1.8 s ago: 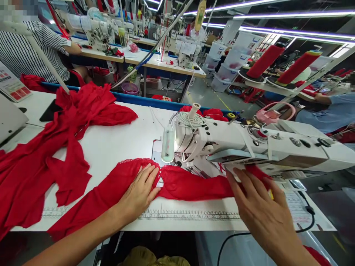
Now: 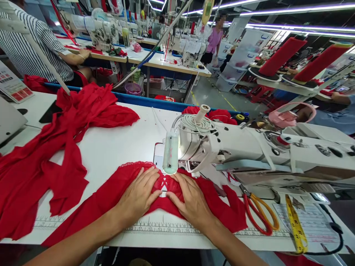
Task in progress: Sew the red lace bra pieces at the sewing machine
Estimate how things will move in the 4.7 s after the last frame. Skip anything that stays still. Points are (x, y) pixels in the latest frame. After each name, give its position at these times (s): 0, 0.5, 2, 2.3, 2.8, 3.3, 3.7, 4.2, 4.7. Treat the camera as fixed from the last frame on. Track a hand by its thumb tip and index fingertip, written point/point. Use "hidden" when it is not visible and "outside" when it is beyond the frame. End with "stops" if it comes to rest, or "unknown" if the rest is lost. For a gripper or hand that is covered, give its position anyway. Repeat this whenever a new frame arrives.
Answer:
left hand: (160, 189)/(161, 175) (160, 196)/(162, 169) (160, 200)/(161, 169) (160, 200)/(160, 170) (170, 237)/(171, 206) (164, 232)/(172, 209) (156, 202)/(158, 177) (155, 203)/(157, 177) (155, 198)/(162, 181)
right hand: (169, 190)/(171, 173) (166, 197)/(172, 175) (166, 205)/(172, 175) (166, 204)/(172, 174) (168, 190)/(170, 197) (172, 187)/(171, 191) (168, 205)/(169, 179) (170, 199)/(165, 202) (193, 197)/(188, 201)

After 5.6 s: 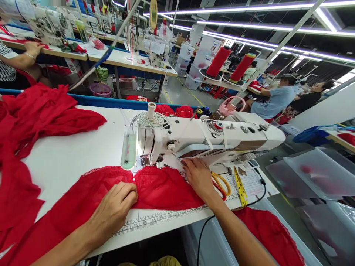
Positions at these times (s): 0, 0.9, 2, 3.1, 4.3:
red lace bra piece: (137, 191) (135, 194) (129, 199) (136, 195) (136, 196)
pink thread snips: hidden (154, 204) (174, 170) stops
left hand: (131, 195)/(136, 200) (133, 197)/(134, 203) (129, 201)/(129, 180) (134, 203)/(130, 174) (133, 203)/(130, 173)
right hand: (186, 166)/(180, 162) (153, 205)/(160, 209) (138, 200)/(132, 183) (144, 204)/(144, 177) (144, 204)/(143, 177)

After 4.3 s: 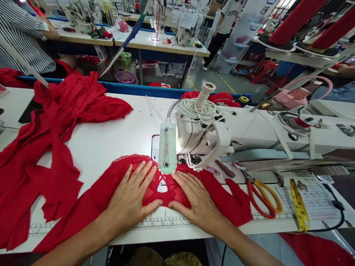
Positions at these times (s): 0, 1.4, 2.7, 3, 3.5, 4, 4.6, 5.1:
red lace bra piece: (163, 192) (153, 222) (150, 217) (153, 212) (149, 212) (148, 211) (146, 210) (147, 208)
pink thread snips: (210, 169) (210, 169) (210, 169) (210, 169) (202, 170) (193, 216) stops
left hand: (159, 198)/(157, 167) (136, 174)/(141, 179) unknown
right hand: (171, 202)/(171, 174) (172, 237)/(166, 226) (181, 198)/(171, 199) (185, 191)/(173, 189) (205, 170)/(199, 164) (186, 219)/(190, 223) (182, 212)/(189, 222) (183, 212)/(191, 225)

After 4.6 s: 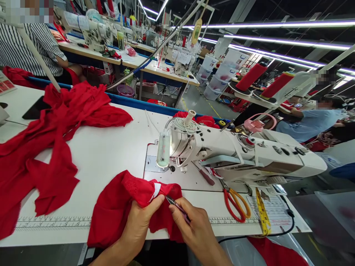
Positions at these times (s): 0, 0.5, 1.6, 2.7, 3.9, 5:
pink thread snips: (177, 207) (178, 207) (173, 202) (179, 206) (174, 193) (175, 208)
right hand: (170, 206)/(175, 217) (171, 206)/(177, 219) (173, 201)/(180, 218) (172, 205)/(181, 217) (165, 194)/(171, 202) (170, 207)/(179, 222)

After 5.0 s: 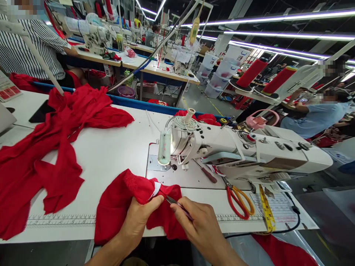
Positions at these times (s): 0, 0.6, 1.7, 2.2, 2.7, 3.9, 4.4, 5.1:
pink thread snips: (177, 205) (179, 204) (172, 199) (173, 199) (179, 194) (179, 189) (180, 205) (179, 200)
left hand: (164, 192)/(161, 188) (164, 193)/(161, 186) (164, 195)/(159, 186) (163, 192)/(160, 185) (162, 194)/(160, 186) (165, 190)/(160, 180) (166, 191)/(161, 184) (167, 194)/(161, 184)
right hand: (172, 204)/(182, 219) (173, 202)/(185, 218) (172, 195)/(184, 215) (171, 197)/(184, 213) (170, 196)/(172, 199) (176, 193)/(176, 202) (176, 202)/(181, 215) (177, 196)/(193, 212)

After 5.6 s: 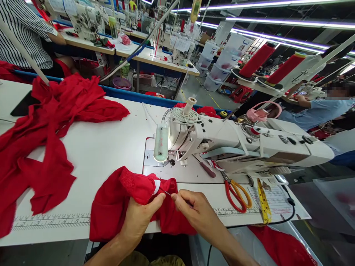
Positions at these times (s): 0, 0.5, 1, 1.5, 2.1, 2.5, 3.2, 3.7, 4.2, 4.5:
red lace bra piece: (140, 199) (140, 200) (142, 197) (134, 200) (132, 211) (132, 213) (133, 212) (135, 211) (134, 208) (135, 208)
pink thread snips: (173, 196) (176, 192) (187, 176) (192, 170) stops
left hand: (164, 190)/(158, 181) (165, 192)/(160, 182) (158, 186)/(156, 180) (148, 197)/(145, 197) (146, 195)/(154, 196) (147, 205)/(153, 212) (148, 204)/(157, 213) (149, 206)/(160, 213) (151, 204)/(160, 212) (152, 203)/(165, 207)
right hand: (173, 193)/(186, 209) (169, 194)/(171, 199) (179, 176)/(181, 178) (161, 194)/(155, 195) (165, 198)/(159, 201) (166, 205)/(164, 211) (168, 208)/(168, 214) (173, 210)/(168, 218) (174, 209)/(170, 217) (173, 209)/(166, 218)

